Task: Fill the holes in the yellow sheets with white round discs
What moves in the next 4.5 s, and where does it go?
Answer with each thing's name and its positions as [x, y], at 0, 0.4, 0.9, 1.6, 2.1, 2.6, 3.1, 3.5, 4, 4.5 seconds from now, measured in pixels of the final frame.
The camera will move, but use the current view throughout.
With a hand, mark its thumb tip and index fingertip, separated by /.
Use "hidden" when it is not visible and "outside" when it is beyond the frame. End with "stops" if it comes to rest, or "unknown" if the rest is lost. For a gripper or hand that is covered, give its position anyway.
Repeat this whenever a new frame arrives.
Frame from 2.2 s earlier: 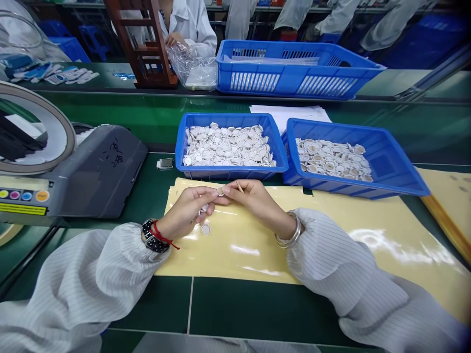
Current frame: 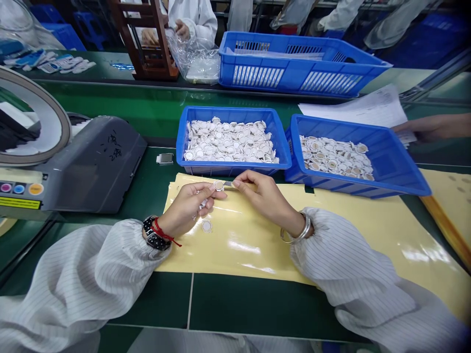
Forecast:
right hand: [235, 181]/[235, 186] [234, 182]/[233, 186] [233, 183]/[234, 188] [232, 185]/[232, 189] [232, 190]/[230, 193] [231, 188]/[231, 192] [234, 183]/[232, 180] [237, 188]/[230, 189] [234, 191]/[229, 191] [231, 190]/[227, 192]

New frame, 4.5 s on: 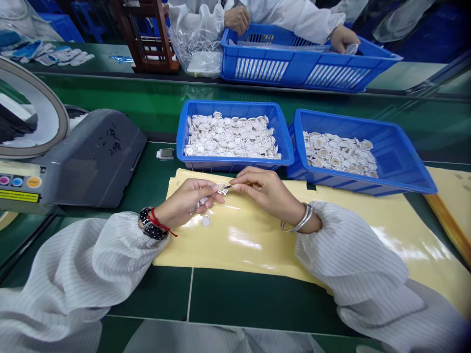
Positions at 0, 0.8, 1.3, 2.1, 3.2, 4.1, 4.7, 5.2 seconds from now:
small blade with tape-wrapped handle: [233, 185] [247, 179] [241, 186] [252, 186] [254, 185] [244, 187] [255, 193] [254, 199]
left hand: [223, 186]/[225, 201] [219, 197]/[223, 199] [218, 193]/[217, 197] [223, 181]/[225, 191] [222, 186]/[226, 191] [224, 190]/[226, 196] stops
right hand: [232, 186]/[227, 187] [230, 189]/[232, 185] [222, 190]/[241, 207] [227, 185]/[225, 175] [229, 183]/[228, 182] [228, 185]/[229, 190] [233, 186]/[239, 174] [229, 188]/[241, 189]

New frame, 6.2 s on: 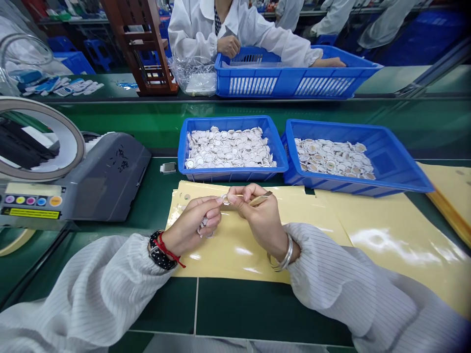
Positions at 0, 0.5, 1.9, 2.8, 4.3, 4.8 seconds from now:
white round disc: [225, 200] [217, 186] [219, 190] [223, 192] stops
small blade with tape-wrapped handle: [258, 198] [271, 177] [267, 182] [246, 198] [252, 189] [250, 193]
left hand: [224, 199]/[210, 215] [216, 187]/[213, 198] [219, 189]/[215, 201] [222, 193]/[223, 201] [220, 194]/[213, 205] [221, 193]/[217, 206]
right hand: [229, 198]/[245, 203] [252, 197]/[262, 187] [251, 207]/[256, 194] [226, 199]/[223, 182] [232, 189]/[232, 190] [231, 191]/[230, 191]

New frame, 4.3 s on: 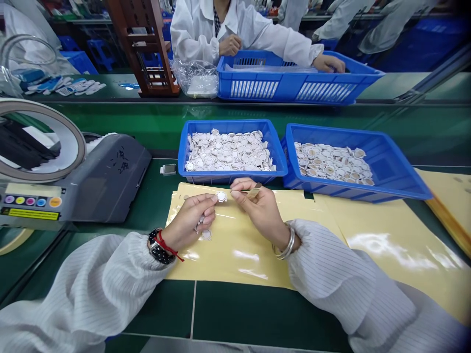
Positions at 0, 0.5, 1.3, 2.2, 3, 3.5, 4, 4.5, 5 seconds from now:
white round disc: [222, 197] [222, 197] [220, 196] [220, 201] [216, 192] [215, 193] [215, 195] [213, 190] [219, 195]
small blade with tape-wrapped handle: [252, 193] [250, 197] [246, 202] [241, 203] [225, 194] [226, 194] [225, 198] [225, 197] [235, 193]
left hand: [219, 196]/[212, 208] [221, 196]/[216, 209] [220, 197]/[218, 213] [222, 201]/[224, 212] [215, 191]/[212, 201] [214, 192]/[214, 198] [215, 193]/[214, 200] [212, 190]/[212, 197] [216, 191]/[205, 206]
right hand: [232, 192]/[232, 194] [230, 194]/[229, 194] [223, 202]/[225, 199] [223, 206]/[221, 203] [230, 196]/[231, 201] [229, 197]/[227, 202] [227, 200]/[224, 203] [230, 201]/[227, 202] [223, 201]/[220, 190]

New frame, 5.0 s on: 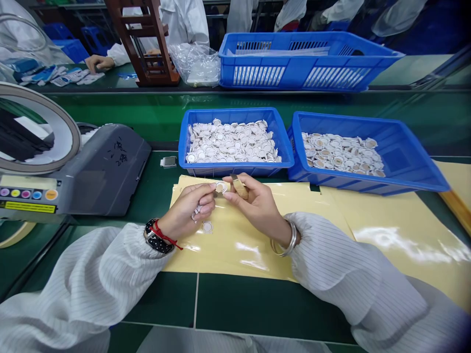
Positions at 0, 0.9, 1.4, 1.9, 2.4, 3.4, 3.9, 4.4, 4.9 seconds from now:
white round disc: [222, 187] [222, 196] [226, 198] [226, 196] [225, 198] [222, 197] [227, 195] stops
small blade with tape-wrapped handle: [238, 185] [241, 188] [238, 188] [243, 188] [236, 196] [229, 192] [238, 187] [235, 186] [234, 182]
left hand: [218, 184]/[207, 198] [228, 195]/[228, 202] [232, 197]/[228, 204] [231, 196]/[228, 203] [230, 196]/[226, 203] [225, 196]/[223, 203] [229, 195]/[228, 204] [225, 194]/[223, 203] [224, 193]/[223, 201]
right hand: [225, 193]/[222, 183] [223, 196]/[226, 198] [227, 192]/[233, 202] [231, 191]/[231, 196] [234, 195]/[224, 197] stops

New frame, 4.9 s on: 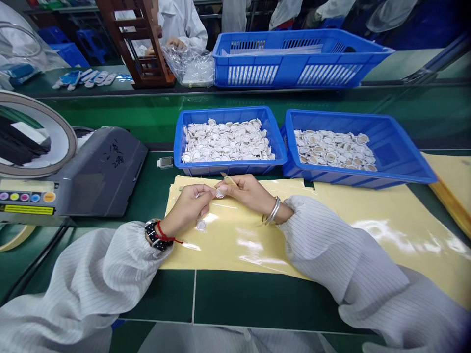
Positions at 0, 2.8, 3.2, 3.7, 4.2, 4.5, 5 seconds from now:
white round disc: [220, 192] hidden hidden hidden hidden [214, 186] [205, 173]
small blade with tape-wrapped handle: [229, 180] [152, 186] [153, 183] [150, 181] [142, 182] [190, 148] [221, 187]
right hand: [217, 189]/[217, 194] [150, 195]/[159, 200] [156, 192]/[154, 196] [153, 189]/[150, 192] [136, 187]/[150, 191] [189, 154]/[192, 164] [220, 187]/[221, 190]

